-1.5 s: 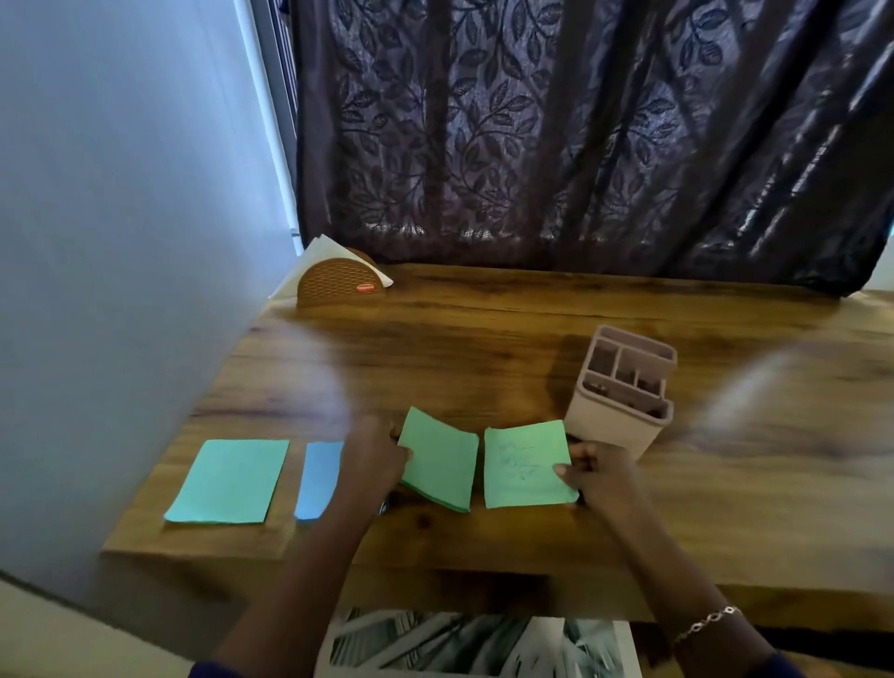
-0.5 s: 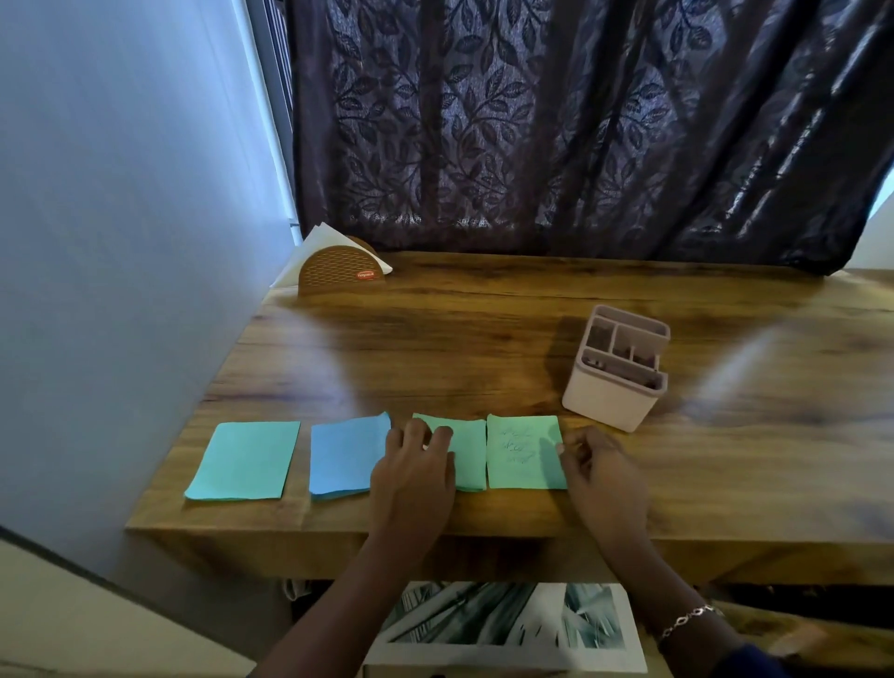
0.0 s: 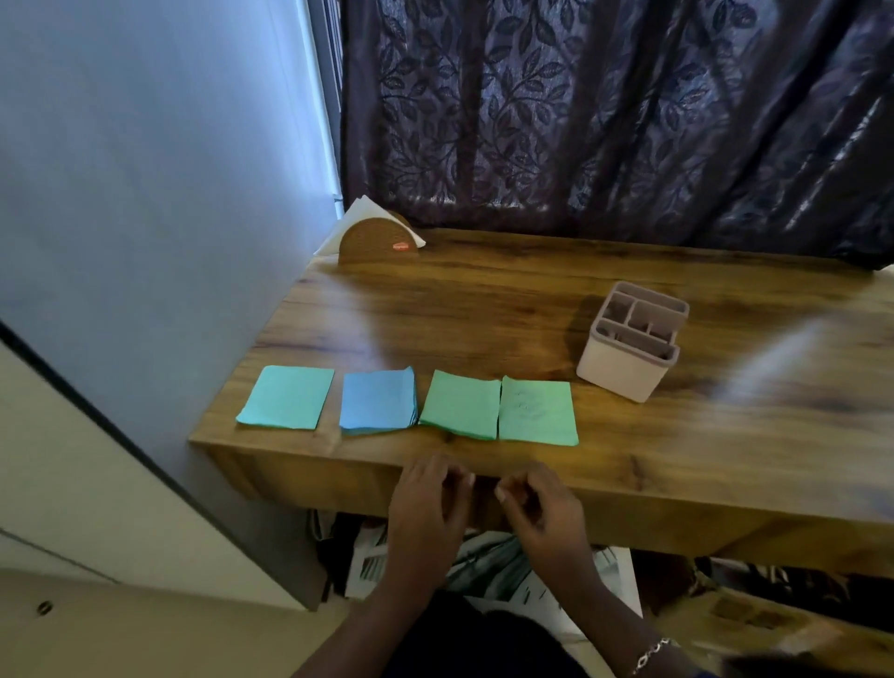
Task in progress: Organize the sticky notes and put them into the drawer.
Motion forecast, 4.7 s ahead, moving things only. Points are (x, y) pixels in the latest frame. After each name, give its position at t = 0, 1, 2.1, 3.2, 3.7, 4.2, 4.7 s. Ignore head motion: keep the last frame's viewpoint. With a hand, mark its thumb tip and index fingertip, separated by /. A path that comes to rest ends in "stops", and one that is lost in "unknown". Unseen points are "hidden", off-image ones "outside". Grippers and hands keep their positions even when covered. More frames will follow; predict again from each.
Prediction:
plain green sticky note stack: (461, 404) (461, 404) (461, 404) (461, 404) (461, 404) (469, 408) (476, 415)
wooden desk drawer: (503, 502) (488, 518) (503, 565) (490, 584) stops
left hand: (469, 471)/(465, 482) (399, 550)/(401, 529) (442, 573)/(432, 583) outside/(420, 669) (433, 416)/(432, 406) (440, 395)/(426, 375) (451, 395)/(432, 371)
right hand: (497, 485)/(503, 493) (482, 549)/(488, 532) (492, 603)/(484, 604) outside (561, 403)/(559, 405) (550, 407)/(573, 397) (545, 412)/(569, 395)

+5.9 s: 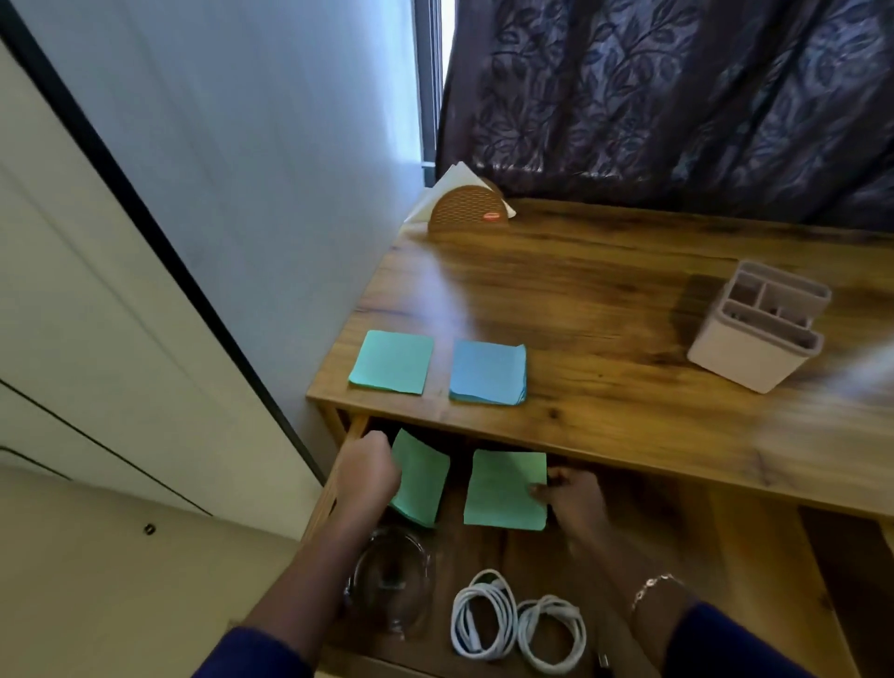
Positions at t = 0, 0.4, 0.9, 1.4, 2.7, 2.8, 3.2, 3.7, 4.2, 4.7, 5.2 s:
plain green sticky note stack: (418, 477) (430, 486) (408, 475) (403, 474) (389, 469) stops
green sticky note with writing: (506, 489) (478, 483) (466, 483) (470, 485) (457, 481) stops
mint green sticky note stack: (391, 361) (391, 361) (391, 361) (391, 361) (414, 364) (414, 363) (413, 366) (421, 479) (414, 470) (432, 482) (429, 483)
blue sticky note stack: (487, 372) (487, 372) (487, 372) (487, 372) (480, 376) (479, 375) (491, 381) (496, 504) (487, 481) (482, 495) (502, 482)
left hand: (384, 459)/(386, 464) (422, 489)/(442, 454) (409, 497)/(432, 451) (412, 494)/(433, 452) (403, 356)/(357, 340) (403, 358)/(355, 339) (379, 357)/(379, 353) (389, 456)/(389, 451) (384, 458)/(383, 444) (415, 466)/(419, 447) (433, 495)/(435, 449)
right hand: (528, 492)/(530, 481) (509, 490)/(509, 456) (457, 549)/(471, 545) (469, 552)/(479, 550) (513, 370)/(523, 358) (513, 370)/(520, 359) (521, 381)/(521, 372) (525, 507)/(526, 495) (512, 486)/(518, 476) (509, 493)/(517, 482) (533, 465)/(531, 472)

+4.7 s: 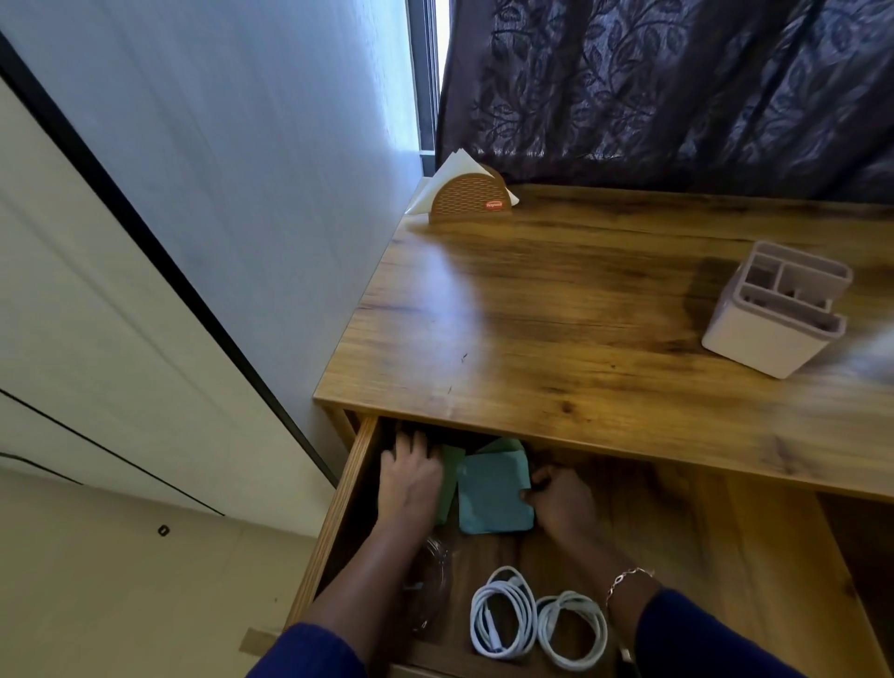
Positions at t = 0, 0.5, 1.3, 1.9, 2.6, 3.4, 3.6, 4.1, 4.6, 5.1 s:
mint green sticky note stack: (443, 478) (440, 479) (430, 473) (425, 487) (414, 482) (418, 475) stops
blue sticky note stack: (494, 491) (515, 477) (509, 489) (488, 500) (483, 502) (488, 486) stops
pale pink desk organizer: (777, 309) (777, 309) (777, 309) (777, 309) (777, 309) (777, 309) (777, 309) (777, 309) (786, 306) (874, 363)
left hand: (427, 464)/(429, 444) (445, 493)/(446, 445) (448, 474)/(464, 442) (434, 503)/(456, 443) (446, 496)/(459, 436) (654, 539)/(641, 518) (699, 449)/(688, 404) (796, 313)/(767, 321) (779, 282)/(766, 292) (766, 292)/(805, 331)
right hand: (522, 488)/(530, 476) (546, 458)/(544, 466) (543, 490)/(543, 481) (520, 499)/(528, 495) (507, 532)/(496, 490) (746, 606)/(733, 560) (827, 501)/(804, 463) (892, 243)/(863, 242) (837, 238)/(812, 262) outside

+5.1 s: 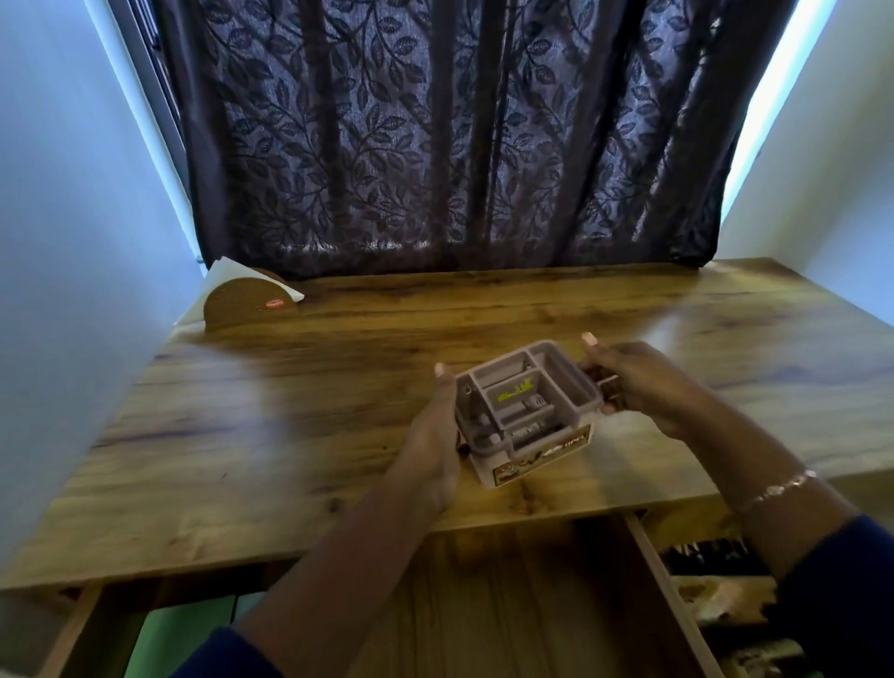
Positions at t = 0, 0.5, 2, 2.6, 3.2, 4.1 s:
pale pink desk organizer: (528, 411) (588, 670) outside outside outside hidden
wooden desk drawer: (405, 622) (405, 622) (405, 622) outside (372, 628) (378, 606)
left hand: (447, 366)/(494, 390) (497, 563)/(541, 600) outside/(392, 657) outside/(386, 622) (374, 585)/(352, 497) (388, 523)/(364, 486)
right hand: (580, 340)/(567, 379) (637, 602)/(634, 624) outside outside/(414, 675) (400, 593)/(392, 495) (380, 552)/(384, 483)

